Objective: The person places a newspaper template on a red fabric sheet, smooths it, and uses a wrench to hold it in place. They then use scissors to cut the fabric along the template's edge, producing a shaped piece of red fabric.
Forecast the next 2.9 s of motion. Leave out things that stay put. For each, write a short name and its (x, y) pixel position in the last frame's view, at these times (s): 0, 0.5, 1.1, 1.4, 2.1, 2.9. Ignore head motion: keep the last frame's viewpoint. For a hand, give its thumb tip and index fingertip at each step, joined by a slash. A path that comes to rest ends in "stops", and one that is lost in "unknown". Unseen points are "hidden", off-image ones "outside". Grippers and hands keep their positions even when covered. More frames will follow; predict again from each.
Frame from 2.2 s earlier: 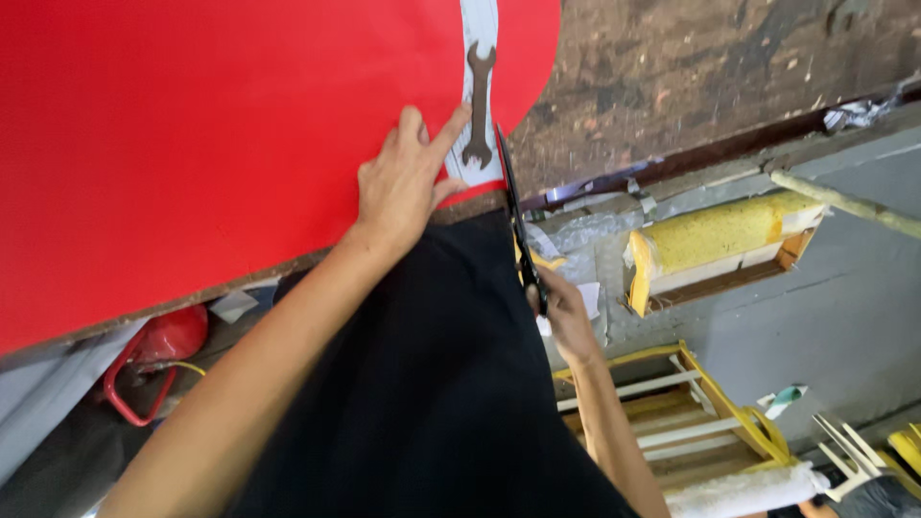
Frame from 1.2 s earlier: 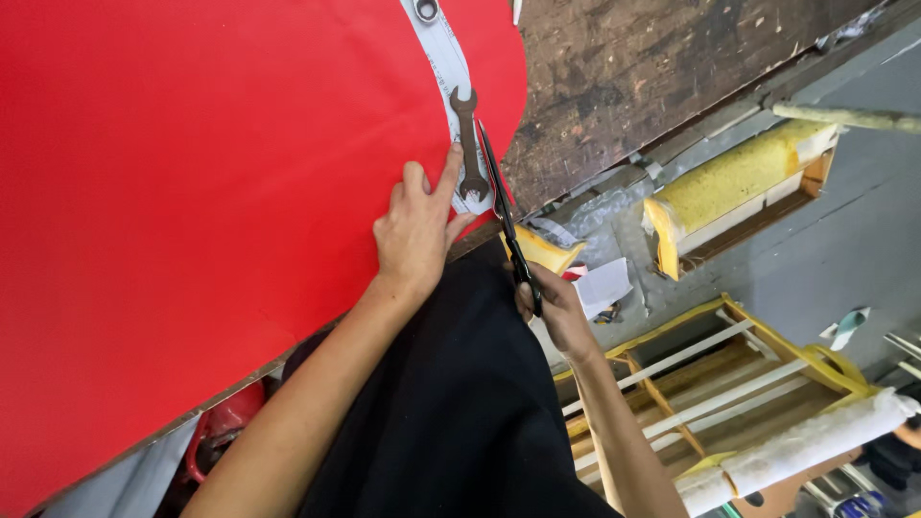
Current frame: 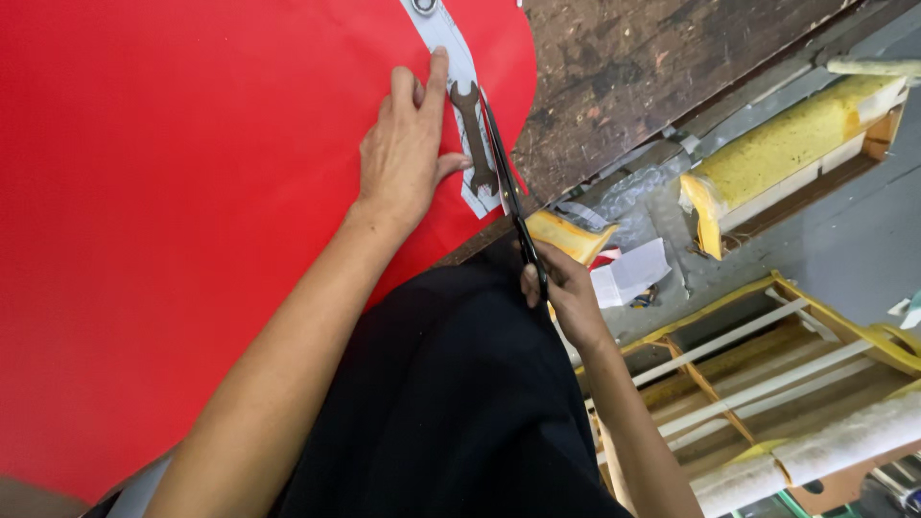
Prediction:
black scissors: (514, 206) (512, 203) (510, 181) (519, 172) (529, 145) (521, 113)
right hand: (525, 270)/(518, 246) (520, 268)/(513, 247) (520, 252)/(512, 232) (532, 250)/(525, 225) (554, 218)/(544, 190) (550, 187)/(539, 164)

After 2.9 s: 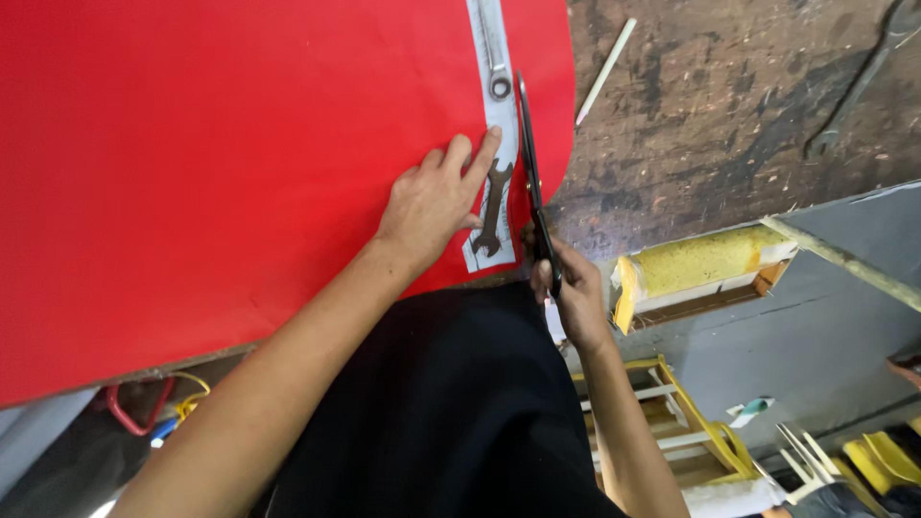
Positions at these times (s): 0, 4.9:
black scissors: (535, 194) outside
left hand: (473, 228)/(491, 130) outside
right hand: (539, 266)/(533, 239) (539, 68)/(528, 49)

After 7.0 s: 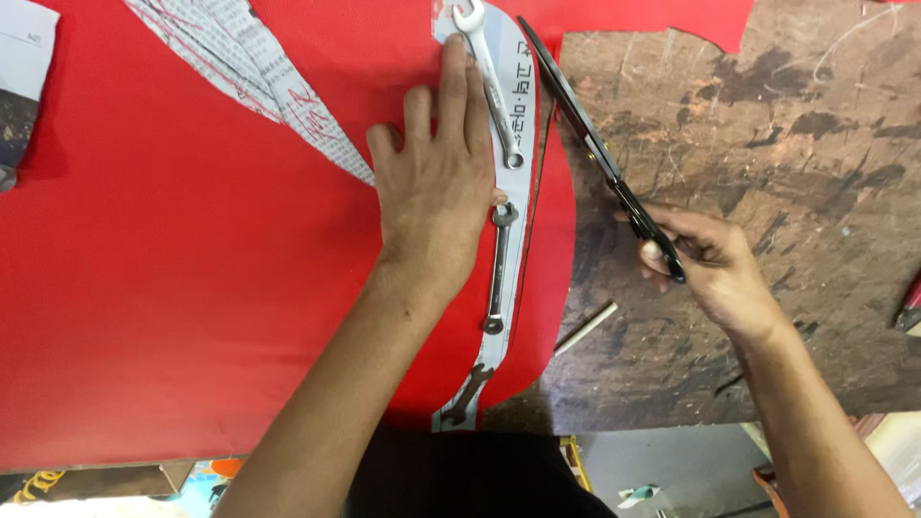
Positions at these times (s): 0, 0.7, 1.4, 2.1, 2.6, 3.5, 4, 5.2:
black scissors: (602, 155) (633, 96) (633, 52) (617, 13) (677, 221) (686, 24) (672, 28) (669, 292)
red fabric offcut strip: (550, 266) (550, 266) (550, 266) (550, 266) (550, 266) (550, 266) (549, 267) (360, 439)
left hand: (490, 201)/(462, 66) (454, 166)/(455, 52) (453, 163)/(455, 55) (449, 165)/(456, 48) (493, 183)/(456, 35) (551, 182)/(569, 139) (546, 184)/(563, 138) (292, 500)/(302, 482)
right hand: (641, 250)/(628, 214) (730, 178)/(698, 133) (753, 110)/(714, 79) (739, 48)/(688, 33) (705, 294)/(695, 259) (776, 76)/(733, 36) (773, 65)/(727, 27) (656, 370)/(634, 339)

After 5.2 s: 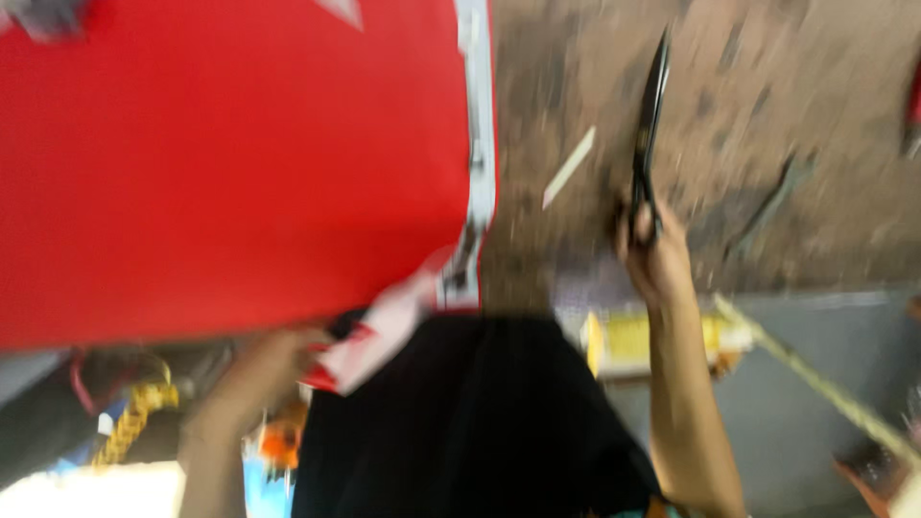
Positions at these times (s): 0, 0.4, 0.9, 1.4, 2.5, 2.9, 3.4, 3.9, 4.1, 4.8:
black scissors: (648, 137) (623, 190) (497, 356) (451, 358) (444, 350) (430, 364) (401, 354) (394, 347) (391, 347) (395, 339)
red fabric offcut strip: (377, 334) (266, 391) hidden hidden hidden hidden hidden hidden hidden hidden
left hand: (315, 368)/(324, 360) (212, 404)/(207, 381) (412, 295)/(416, 275) (416, 293)/(423, 267) (414, 299)/(421, 272) (400, 318)/(412, 286) (442, 253)/(451, 242) (451, 257)/(460, 237) stops
right hand: (644, 213)/(624, 200) (612, 248)/(603, 233) (504, 419)/(500, 394) (457, 413)/(449, 390) (438, 406)/(441, 378) (432, 409)/(428, 387) (374, 394)/(379, 367) (364, 390)/(371, 364) (361, 390)/(368, 365) (365, 382)/(369, 356)

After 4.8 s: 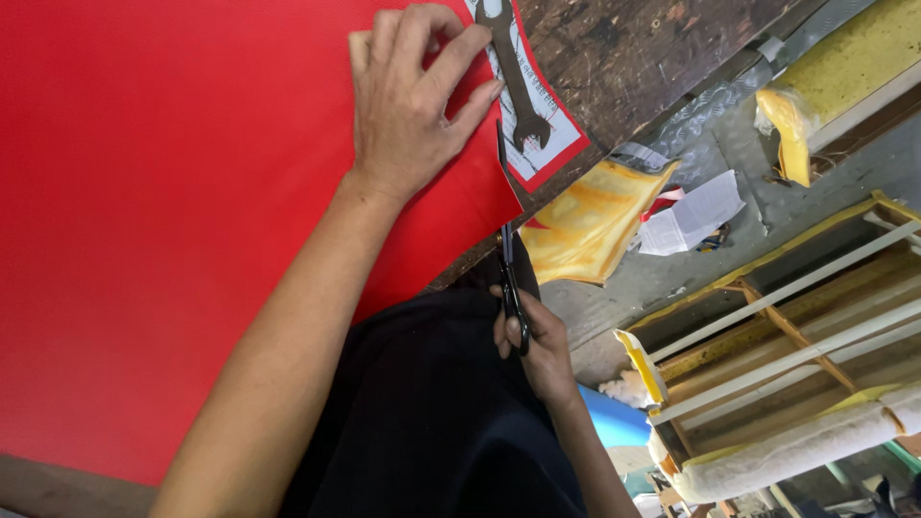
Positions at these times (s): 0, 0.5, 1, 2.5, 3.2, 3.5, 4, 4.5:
black scissors: (508, 252) (514, 238) (522, 217) (541, 162) (539, 125) (536, 105) (542, 107) (537, 94)
left hand: (493, 90)/(479, 44) (467, 64)/(473, 42) (459, 53)/(462, 39) unknown
right hand: (504, 317)/(494, 288) (513, 302)/(501, 273) (530, 286)/(514, 260) (568, 236)/(552, 212) (578, 204)/(559, 179) (578, 188)/(558, 165) (579, 186)/(559, 164) (576, 173)/(556, 154)

